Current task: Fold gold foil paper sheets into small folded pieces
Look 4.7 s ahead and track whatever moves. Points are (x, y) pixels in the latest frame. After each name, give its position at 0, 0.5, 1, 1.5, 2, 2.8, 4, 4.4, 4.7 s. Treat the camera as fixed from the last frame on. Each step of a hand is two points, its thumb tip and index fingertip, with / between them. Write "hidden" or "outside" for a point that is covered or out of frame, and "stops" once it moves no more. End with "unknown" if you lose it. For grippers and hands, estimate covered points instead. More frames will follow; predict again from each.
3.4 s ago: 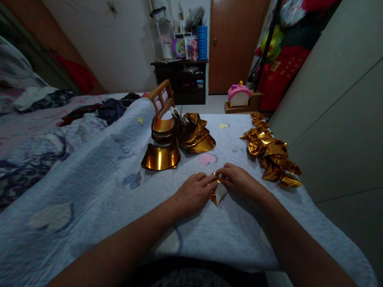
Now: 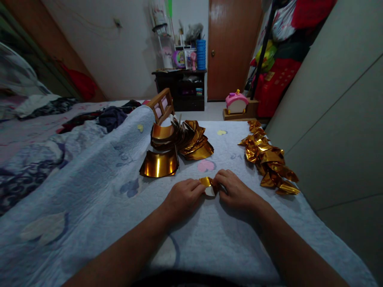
left hand: (202, 192)/(204, 194) (198, 189)/(201, 191) (197, 185)/(198, 188) (197, 185)/(197, 188) (197, 184)/(196, 187) (196, 182)/(195, 186) (205, 185)/(205, 181) (206, 184)/(204, 189) (206, 185)/(202, 191)
right hand: (222, 191)/(215, 191) (215, 190)/(211, 191) (214, 185)/(211, 189) (213, 187)/(212, 191) (211, 184)/(212, 187) (212, 181)/(212, 185) (213, 179)/(211, 183) (205, 189)/(208, 187) (208, 187)/(211, 189)

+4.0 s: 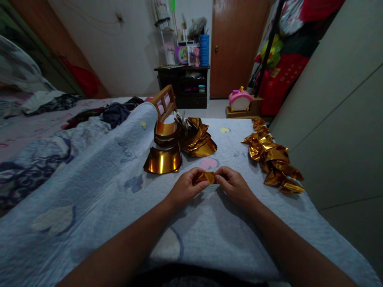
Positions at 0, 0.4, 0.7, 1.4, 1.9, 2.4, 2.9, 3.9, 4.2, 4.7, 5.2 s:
left hand: (208, 182)/(208, 178) (210, 181)/(207, 186) (210, 182)/(206, 188) (211, 186)/(205, 192) (207, 184)/(202, 190) (209, 183)/(204, 189) (207, 181)/(206, 174) (206, 189)/(205, 186) (205, 190)/(205, 187) (203, 190)/(205, 186) (206, 190)/(204, 188)
right hand: (217, 176)/(215, 180) (209, 186)/(212, 184) (212, 184)/(214, 186) (211, 187)/(210, 188) (219, 182)/(221, 186) (217, 180)/(218, 179) (219, 180)/(220, 180) (208, 184)/(212, 182) (215, 181)/(217, 175) (229, 176)/(225, 172) (226, 185)/(219, 180)

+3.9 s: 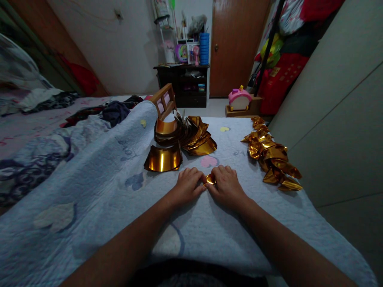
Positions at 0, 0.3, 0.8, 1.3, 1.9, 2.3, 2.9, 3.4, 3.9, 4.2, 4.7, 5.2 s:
left hand: (206, 187)/(205, 184) (205, 188)/(205, 184) (203, 187)/(205, 184) (206, 188)/(204, 185) (205, 180)/(206, 182) (205, 177)/(205, 182) (207, 186)/(208, 175) (205, 180)/(208, 174) (205, 180)/(205, 174) (205, 177)/(206, 174) (202, 173)/(202, 173) (201, 179)/(202, 179)
right hand: (208, 182)/(212, 179) (215, 179)/(217, 173) (229, 175)/(225, 170) (226, 183)/(219, 178) (219, 184)/(218, 182) (219, 183)/(212, 175) (219, 176)/(217, 177) (218, 180)/(216, 179) (217, 182)/(216, 179) (217, 184)/(213, 180) (220, 190)/(216, 179) (222, 189)/(219, 183)

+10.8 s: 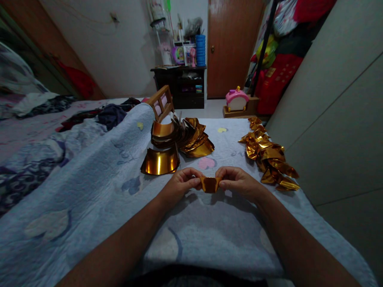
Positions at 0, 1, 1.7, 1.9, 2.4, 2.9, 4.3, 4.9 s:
gold foil paper sheet: (210, 185) (211, 174) (238, 153) (253, 152) (265, 155) (265, 156) hidden hidden
left hand: (203, 180)/(202, 180) (198, 179)/(204, 179) (196, 178)/(198, 162) (195, 177)/(199, 163) (195, 179)/(200, 167) (194, 178)/(200, 172) (175, 167)/(177, 159) (177, 167)/(177, 167)
right hand: (218, 184)/(219, 183) (222, 178)/(217, 172) (239, 159)/(238, 163) (249, 156)/(250, 160) (261, 153)/(260, 156) (259, 155)/(260, 157) (227, 171)/(224, 169) (226, 172)/(223, 170)

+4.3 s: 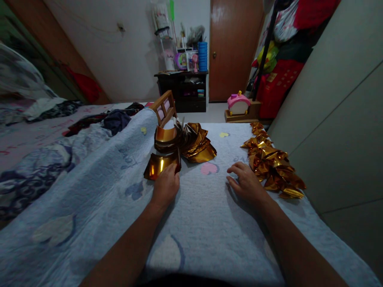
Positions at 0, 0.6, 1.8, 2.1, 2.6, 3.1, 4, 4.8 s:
gold foil paper sheet: (162, 166) (164, 164) (213, 182) (212, 193) (211, 192) (208, 191) stops
left hand: (177, 172)/(180, 164) (180, 173)/(179, 172) (200, 195)/(202, 196) (204, 197)/(205, 195) (202, 193)/(203, 191) (198, 189)/(200, 183) (197, 189)/(198, 185) (203, 187)/(202, 182)
right hand: (229, 177)/(226, 175) (229, 177)/(226, 176) (223, 193)/(219, 193) (221, 195)/(225, 200) (222, 191)/(219, 184) (219, 188)/(219, 178) (218, 187)/(217, 177) (219, 182)/(219, 179)

